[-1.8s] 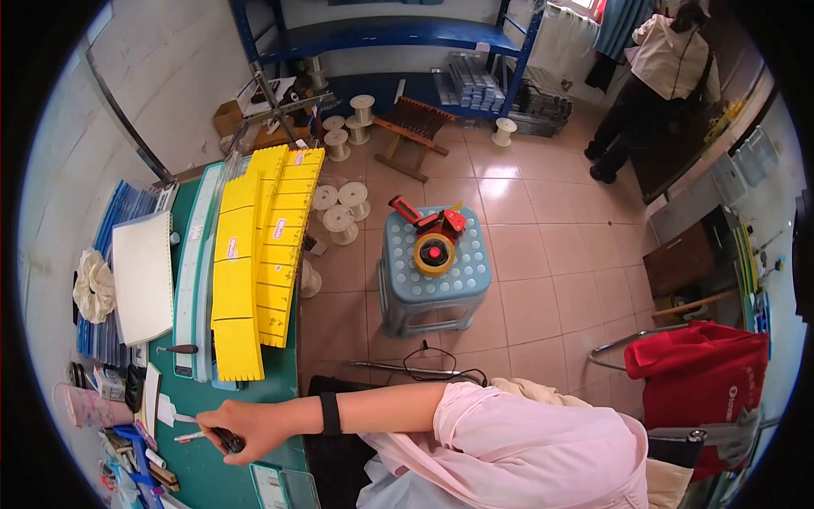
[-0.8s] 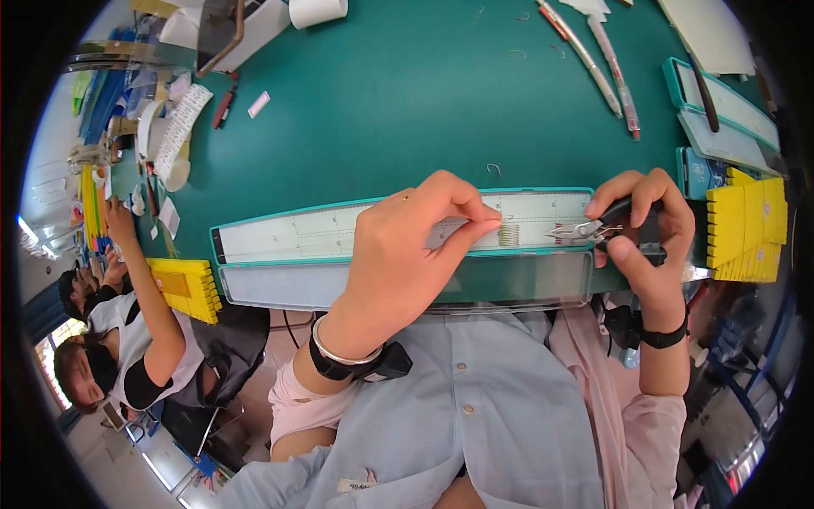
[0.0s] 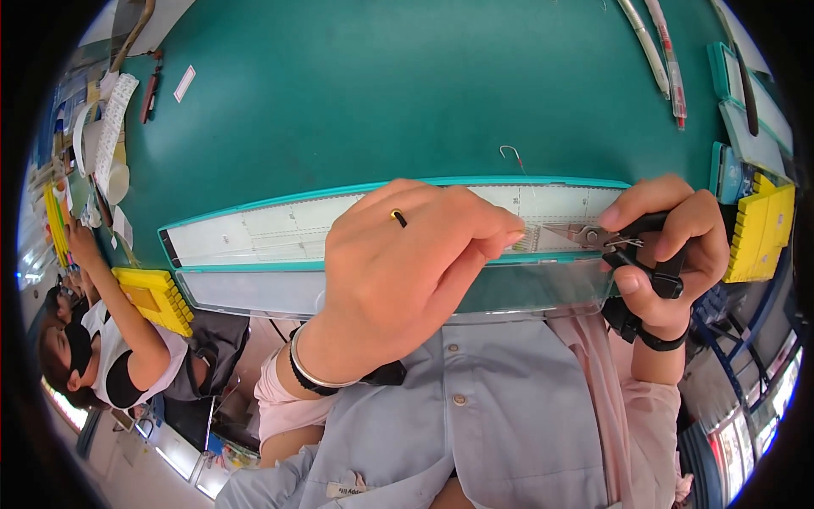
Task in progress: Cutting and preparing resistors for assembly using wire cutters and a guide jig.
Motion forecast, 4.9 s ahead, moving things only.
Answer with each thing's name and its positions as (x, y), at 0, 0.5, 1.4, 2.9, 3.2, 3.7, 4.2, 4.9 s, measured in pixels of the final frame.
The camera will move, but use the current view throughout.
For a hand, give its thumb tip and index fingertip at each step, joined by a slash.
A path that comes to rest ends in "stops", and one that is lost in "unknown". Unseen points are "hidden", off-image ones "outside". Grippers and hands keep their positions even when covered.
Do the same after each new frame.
black-handled pliers: (623, 243) (618, 245) (616, 248) (606, 270) (608, 269) (607, 262) (609, 259) (609, 252)
left hand: (480, 229)/(472, 246) (486, 260)/(478, 216) (490, 331)/(498, 234) (480, 315)/(477, 234) (478, 314)/(476, 233) unknown
right hand: (608, 274)/(663, 243) (608, 281)/(656, 255) (619, 264)/(654, 260) (610, 281)/(646, 283) (610, 281)/(646, 281) (609, 276)/(647, 277) (611, 273)/(650, 271) (612, 266)/(652, 265)

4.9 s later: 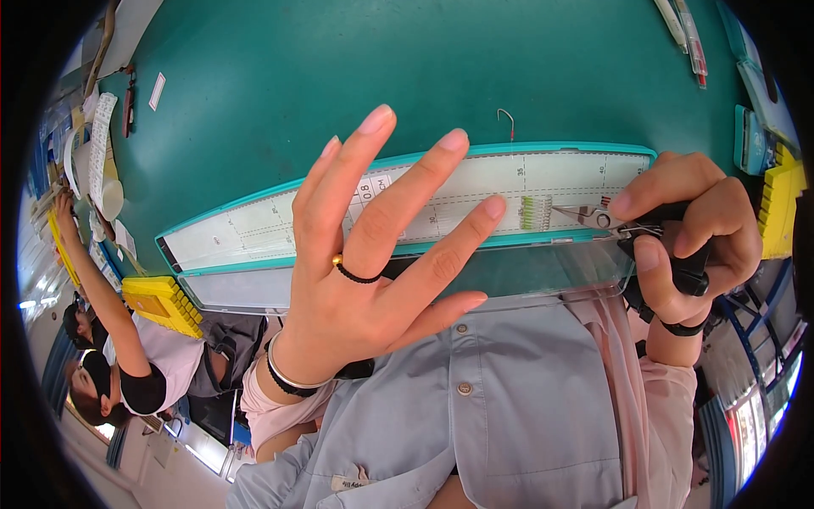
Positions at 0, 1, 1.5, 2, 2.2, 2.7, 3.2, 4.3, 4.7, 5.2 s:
black-handled pliers: (632, 229) (623, 250) (630, 248) (629, 249) (623, 251) (624, 246) (624, 245) (625, 242) (627, 242) (632, 240)
left hand: (486, 300)/(478, 209) (454, 285)/(498, 231) (454, 263)/(491, 227) (442, 268)/(491, 227) stops
right hand: (635, 246)/(681, 245) (618, 273)/(669, 263) (629, 270)/(676, 263) (628, 269)/(671, 268) (621, 272)/(666, 270) (621, 265)/(667, 260) (621, 265)/(665, 264) (625, 264)/(668, 257) (623, 269)/(669, 258) (624, 269)/(675, 252)

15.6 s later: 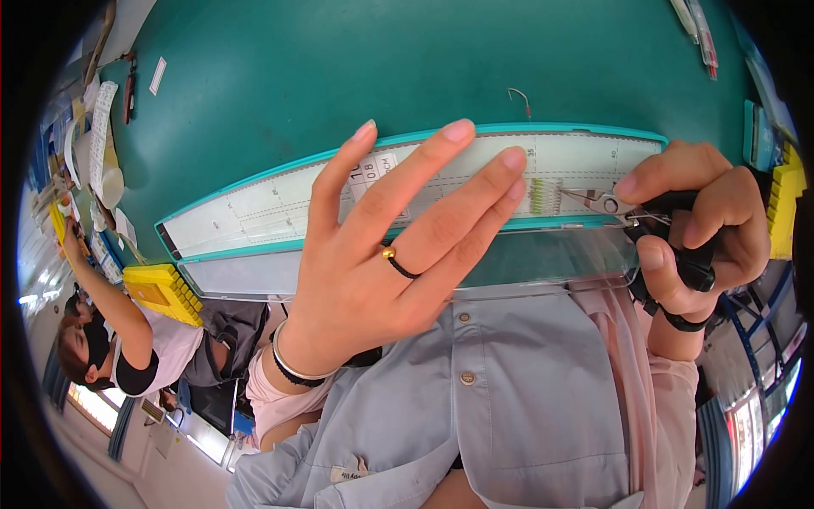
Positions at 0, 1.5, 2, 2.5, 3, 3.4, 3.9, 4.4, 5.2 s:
black-handled pliers: (641, 214) (651, 212) (643, 208) (649, 209) (645, 204) (644, 204) (644, 204) (694, 242) (677, 450)
left hand: (447, 268)/(499, 187) (435, 260)/(519, 194) (439, 252)/(515, 187) (448, 257)/(506, 182) (436, 251)/(515, 186) (438, 254)/(519, 186) (448, 261)/(504, 187) (476, 296)/(499, 232) (549, 164)/(632, 137)
right hand: (637, 253)/(690, 231) (649, 243)/(701, 226) (641, 239)/(693, 226) (642, 245)/(701, 224) (642, 230)/(698, 217) (645, 226)/(700, 215) (640, 232)/(697, 216) (674, 309)/(736, 256) (730, 445)/(725, 437)

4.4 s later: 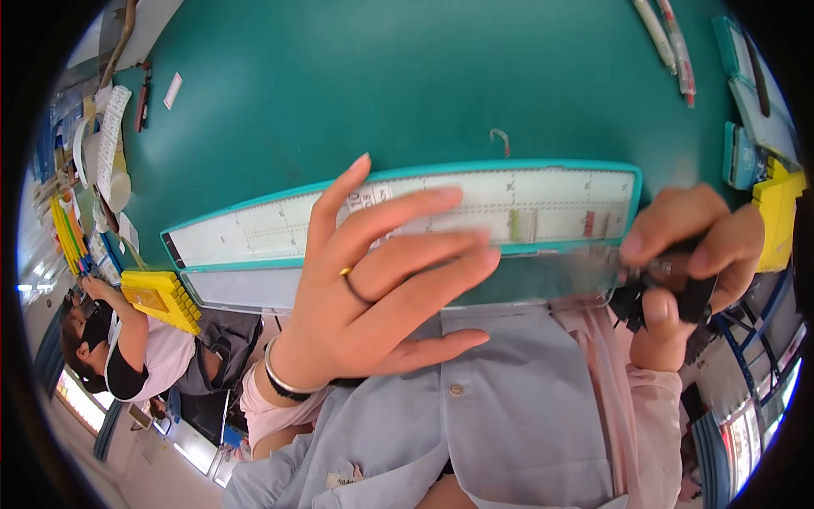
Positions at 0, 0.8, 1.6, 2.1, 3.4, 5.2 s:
black-handled pliers: (664, 271) (655, 463) (697, 262) (692, 272) (688, 260) (674, 245)
red-tipped fishing hook: (504, 139) hidden (596, 246) (612, 257) (598, 228) hidden
left hand: (464, 317)/(485, 261) (530, 203)/(601, 183) (559, 249)/(605, 226) (557, 261)/(604, 248) (541, 263)/(570, 225) (501, 311)/(573, 229)
right hand: (642, 331)/(706, 283) (709, 458)/(704, 450) (736, 300)/(731, 245) (730, 309)/(730, 250) (701, 298)/(734, 260) (677, 259)/(717, 255)

